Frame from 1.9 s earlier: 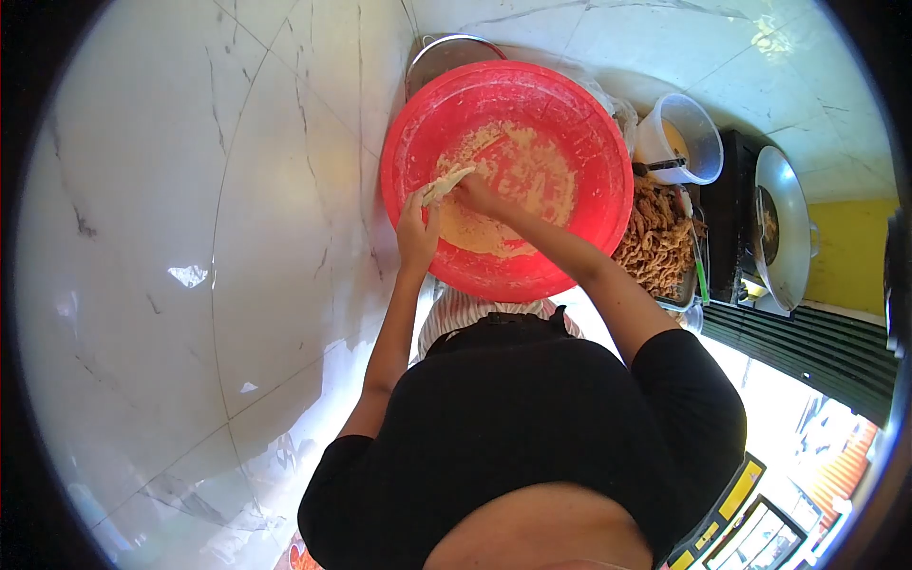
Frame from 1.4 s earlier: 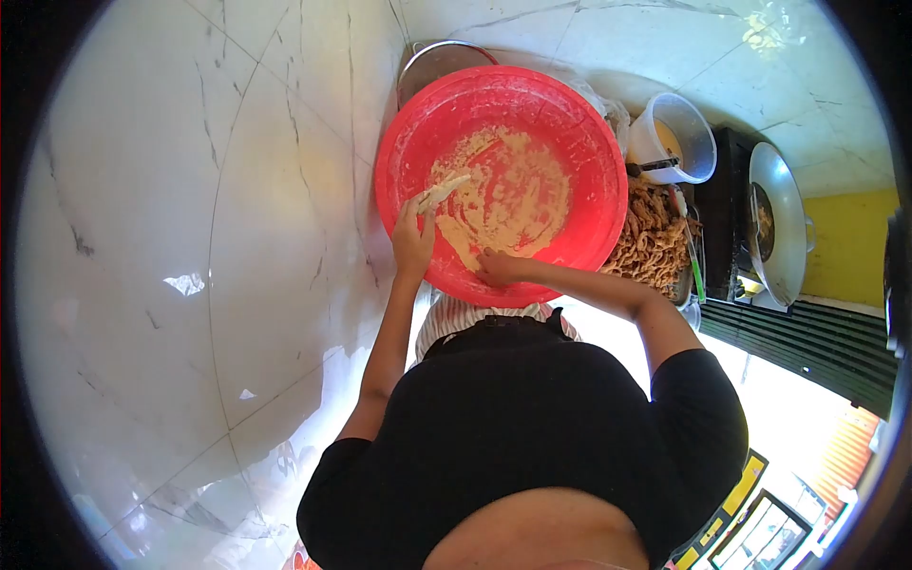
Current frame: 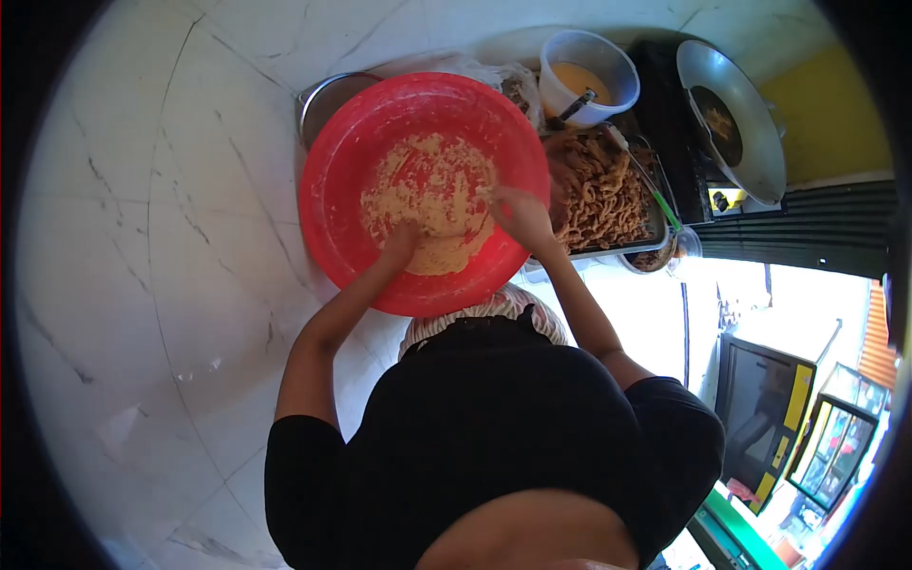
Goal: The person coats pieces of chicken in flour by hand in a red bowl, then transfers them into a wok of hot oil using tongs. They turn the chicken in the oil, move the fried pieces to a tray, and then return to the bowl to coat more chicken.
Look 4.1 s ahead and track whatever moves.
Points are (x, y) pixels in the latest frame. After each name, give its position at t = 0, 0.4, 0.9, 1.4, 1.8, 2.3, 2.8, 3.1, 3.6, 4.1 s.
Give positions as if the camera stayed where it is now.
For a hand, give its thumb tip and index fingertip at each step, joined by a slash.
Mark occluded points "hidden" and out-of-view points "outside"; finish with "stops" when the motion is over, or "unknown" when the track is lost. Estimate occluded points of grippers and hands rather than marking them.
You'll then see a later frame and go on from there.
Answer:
left hand: (416, 236)/(412, 229) (469, 261)/(453, 251) (455, 245)/(448, 245) (456, 252)/(449, 237) (449, 203)/(444, 184) (448, 212)/(451, 200) (476, 236)/(470, 225) (476, 247)/(473, 228) (430, 227)/(426, 214) (481, 255)/(470, 239)

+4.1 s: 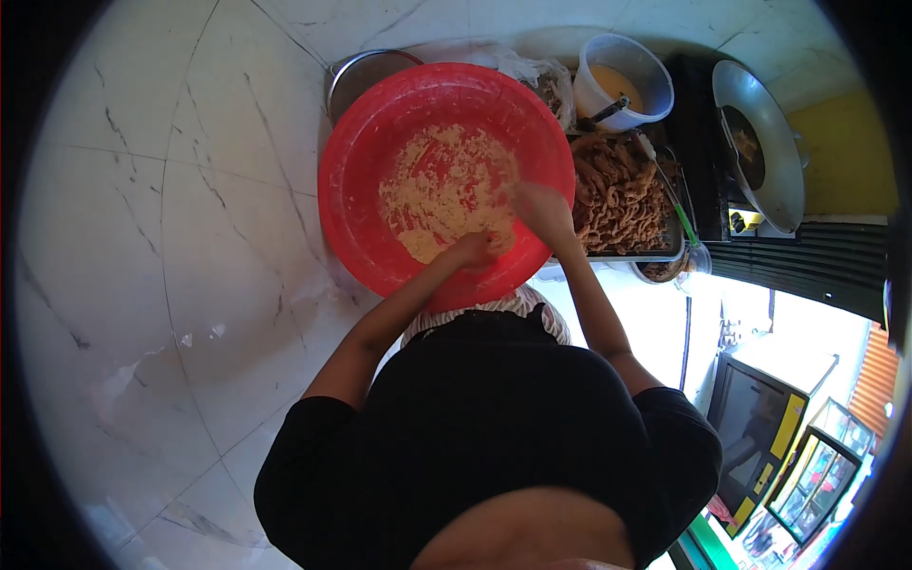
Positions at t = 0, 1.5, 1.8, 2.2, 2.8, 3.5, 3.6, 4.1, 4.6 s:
left hand: (496, 251)/(486, 234) (373, 228)/(371, 217) (370, 229)/(364, 219) (359, 235)/(352, 226) (356, 236)/(350, 228) (355, 235)/(348, 225) (353, 236)/(346, 228) (363, 244)/(354, 237) (373, 244)/(361, 236)
right hand: (517, 200)/(516, 192) (442, 229)/(423, 223) (433, 220)/(430, 216) (451, 271)/(456, 265) (412, 245)/(419, 244) (466, 247)/(466, 246) (473, 261)/(474, 256) (428, 221)/(430, 218) (476, 237)/(476, 234)

